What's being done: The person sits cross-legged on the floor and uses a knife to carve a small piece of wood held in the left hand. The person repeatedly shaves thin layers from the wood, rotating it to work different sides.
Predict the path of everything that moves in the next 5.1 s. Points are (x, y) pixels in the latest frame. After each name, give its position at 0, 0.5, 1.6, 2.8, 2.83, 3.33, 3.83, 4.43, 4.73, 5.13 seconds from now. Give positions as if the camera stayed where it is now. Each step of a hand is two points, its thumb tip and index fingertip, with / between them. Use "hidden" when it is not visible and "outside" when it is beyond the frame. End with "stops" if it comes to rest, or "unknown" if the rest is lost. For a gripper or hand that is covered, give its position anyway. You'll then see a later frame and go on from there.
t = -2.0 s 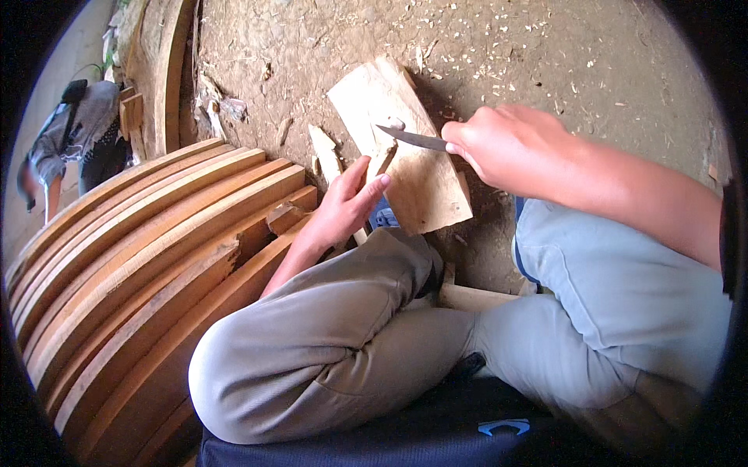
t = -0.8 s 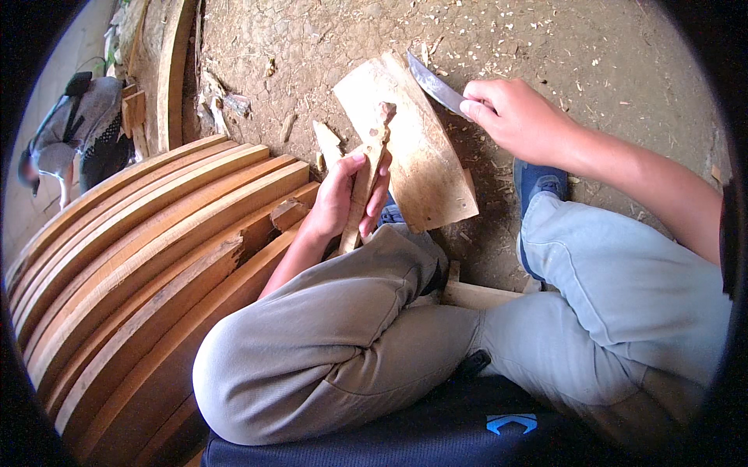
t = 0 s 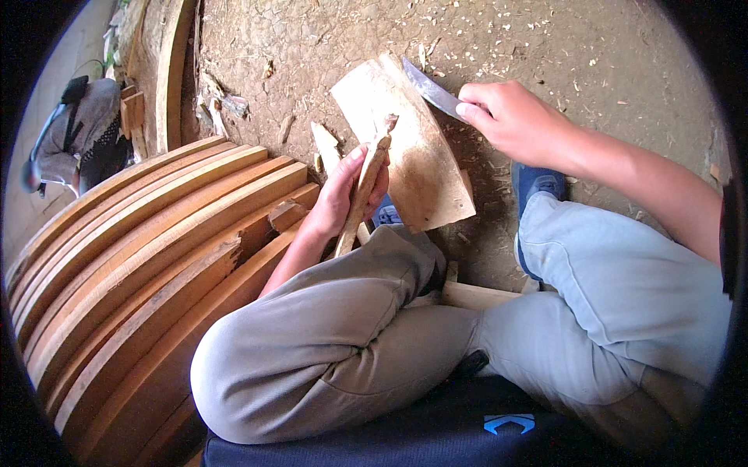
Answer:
carving knife: (449, 104) (437, 135) (449, 127) (451, 144) (451, 144) (448, 149) (451, 152) (444, 144) (441, 139) (446, 137)
small wooden stick: (366, 184) (374, 189) (381, 185) stops
left hand: (370, 155)/(384, 171) (391, 172)/(398, 173) (403, 185)/(397, 167) (402, 172)/(401, 179) (403, 171)/(402, 179) (392, 175)/(384, 202) (388, 176)/(385, 197) (388, 173)/(390, 189) (391, 171)/(393, 186) (392, 174)/(389, 194)
right hand: (462, 106)/(474, 114) (458, 139)/(471, 139) (468, 131)/(482, 130) (470, 148)/(485, 149) (471, 148)/(485, 149) (471, 152)/(479, 154) (483, 156)/(487, 157) (467, 144)/(472, 137) (460, 140)/(466, 132) (460, 138)/(477, 141)

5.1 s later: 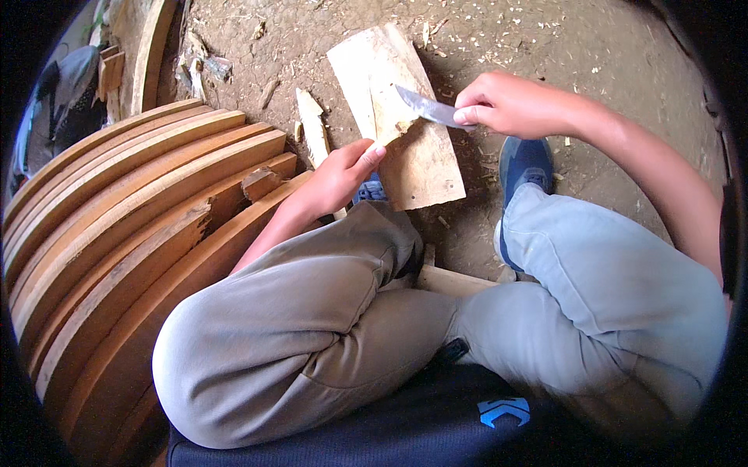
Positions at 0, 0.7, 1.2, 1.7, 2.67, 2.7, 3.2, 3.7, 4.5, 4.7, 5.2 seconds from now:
carving knife: (445, 114) (453, 127) (449, 124) (443, 118) (451, 117) (450, 117) (449, 121) (440, 115) (450, 121) (448, 127) (451, 127)
small wooden stick: (366, 159) (373, 160) (369, 161) (370, 158) (379, 154) (378, 155) (375, 155) (380, 153) stops
left hand: (381, 147)/(373, 168) (389, 153)/(389, 158) (386, 151)/(385, 145) (386, 147)/(386, 140) (388, 145)/(381, 169) (388, 144)/(382, 169) (386, 144)/(381, 167) (389, 142)/(387, 162) (395, 151)/(388, 164) (395, 152)/(391, 160) (394, 149)/(398, 158)
right hand: (460, 117)/(476, 123) (484, 135)/(488, 138) (492, 128)/(486, 126) (466, 118)/(469, 119) (496, 131)/(486, 128) (496, 131)/(486, 128) (488, 133)/(483, 126) (486, 167)/(480, 156) (479, 130)/(486, 132) (480, 134)/(486, 135) (498, 143)/(492, 141)

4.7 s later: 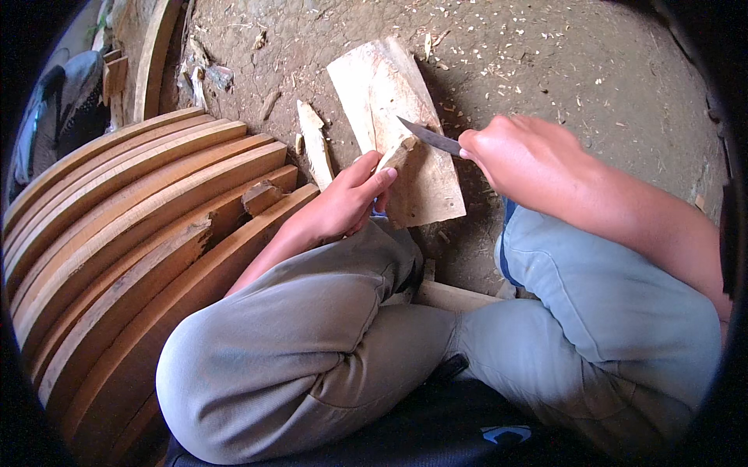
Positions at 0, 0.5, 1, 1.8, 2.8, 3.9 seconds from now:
right hand: (480, 153)/(487, 153) (498, 163)/(493, 161) (492, 149)/(487, 150) (486, 140)/(489, 138) (497, 159)/(489, 148) (470, 132)/(476, 128)

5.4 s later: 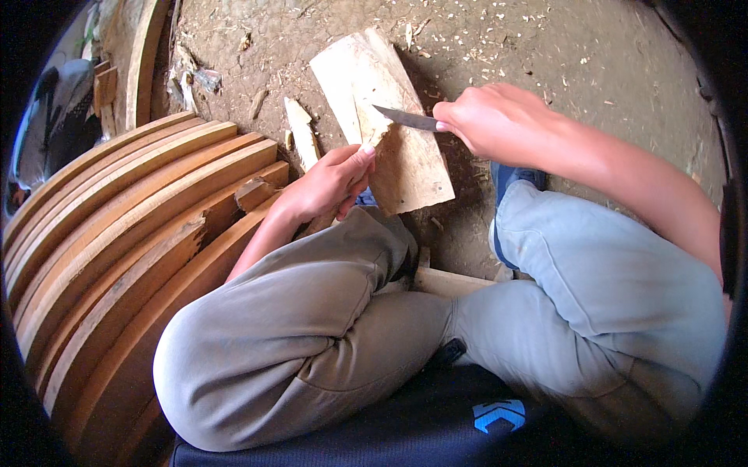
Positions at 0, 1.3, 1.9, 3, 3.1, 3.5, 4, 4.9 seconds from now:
carving knife: (424, 123) (423, 124) (422, 125) (371, 127) (369, 122) (424, 126) (393, 122) (403, 122)
small wooden stick: (360, 161) (347, 163) (351, 160) (324, 159) (319, 158) (359, 162) (339, 154) (351, 153)
left hand: (370, 144)/(368, 176) (365, 152)/(360, 175) (355, 142)/(355, 170) (314, 160)/(322, 150) (324, 161)/(327, 151) (367, 151)/(373, 172) (341, 153)/(350, 151) (346, 145)/(354, 159)
right hand: (448, 126)/(458, 124) (449, 124)/(451, 124) (446, 127)/(453, 127) (395, 137)/(398, 130) (395, 133)/(399, 127) (439, 128)/(447, 130) (439, 135)/(430, 130) (451, 137)/(445, 129)

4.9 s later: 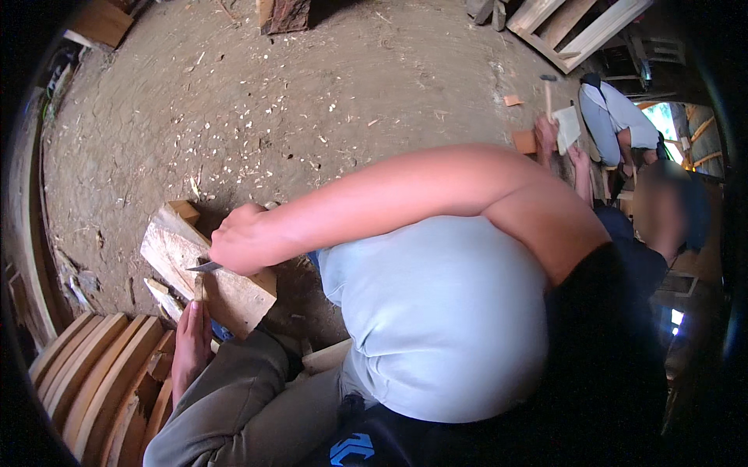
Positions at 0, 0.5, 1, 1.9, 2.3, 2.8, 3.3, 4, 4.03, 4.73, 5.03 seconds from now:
carving knife: (212, 266) (225, 258) (223, 260) (207, 265) (201, 267) (204, 267) (185, 248) (213, 255) stops
small wooden stick: (199, 304) (205, 301) (205, 297) (194, 302) (192, 304) (189, 302) (184, 308) (199, 310) (199, 310) stops
left hand: (192, 300)/(203, 307) (204, 294)/(217, 309) (205, 292)/(215, 300) (187, 301)/(199, 309) (187, 300)/(201, 308) (185, 298)/(196, 302) (176, 300)/(189, 304) (194, 300)/(209, 319) (194, 300)/(209, 319) (202, 300)/(214, 306) (205, 298)/(214, 305)
right hand: (247, 256)/(243, 250) (245, 246)/(246, 246) (233, 254)/(244, 246) (237, 260)/(232, 253) (235, 260)/(230, 253) (218, 268)/(225, 264) (201, 251)/(205, 248) (221, 251)/(236, 243) (221, 252)/(236, 244) (224, 253)/(233, 246) (225, 256)/(231, 249)

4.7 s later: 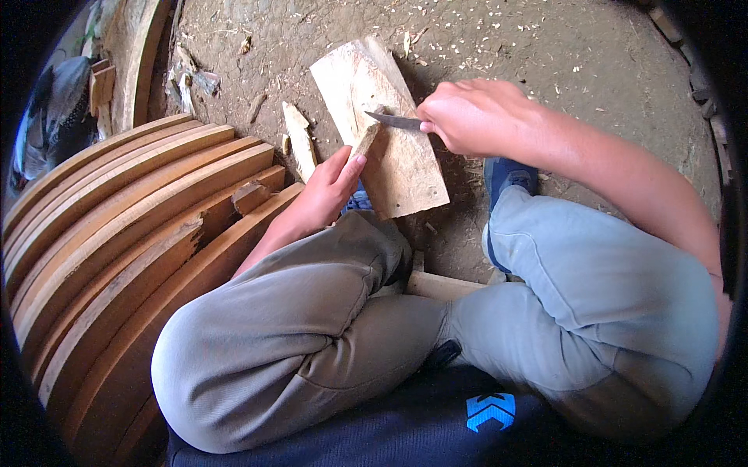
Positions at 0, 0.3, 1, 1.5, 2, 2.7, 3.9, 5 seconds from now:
left hand: (361, 155)/(366, 168) (363, 155)/(364, 168) (369, 157)/(355, 172) (367, 154)/(353, 165) (370, 153)/(357, 162) (364, 154)/(358, 167) (364, 155)/(363, 172) (364, 154)/(361, 145)
right hand: (433, 122)/(442, 123) (430, 126)/(434, 124) (446, 131)/(451, 133) (443, 124)/(447, 122) (437, 120)/(447, 115) (428, 124)/(434, 120) (441, 126)/(451, 126) (431, 117)/(437, 110)

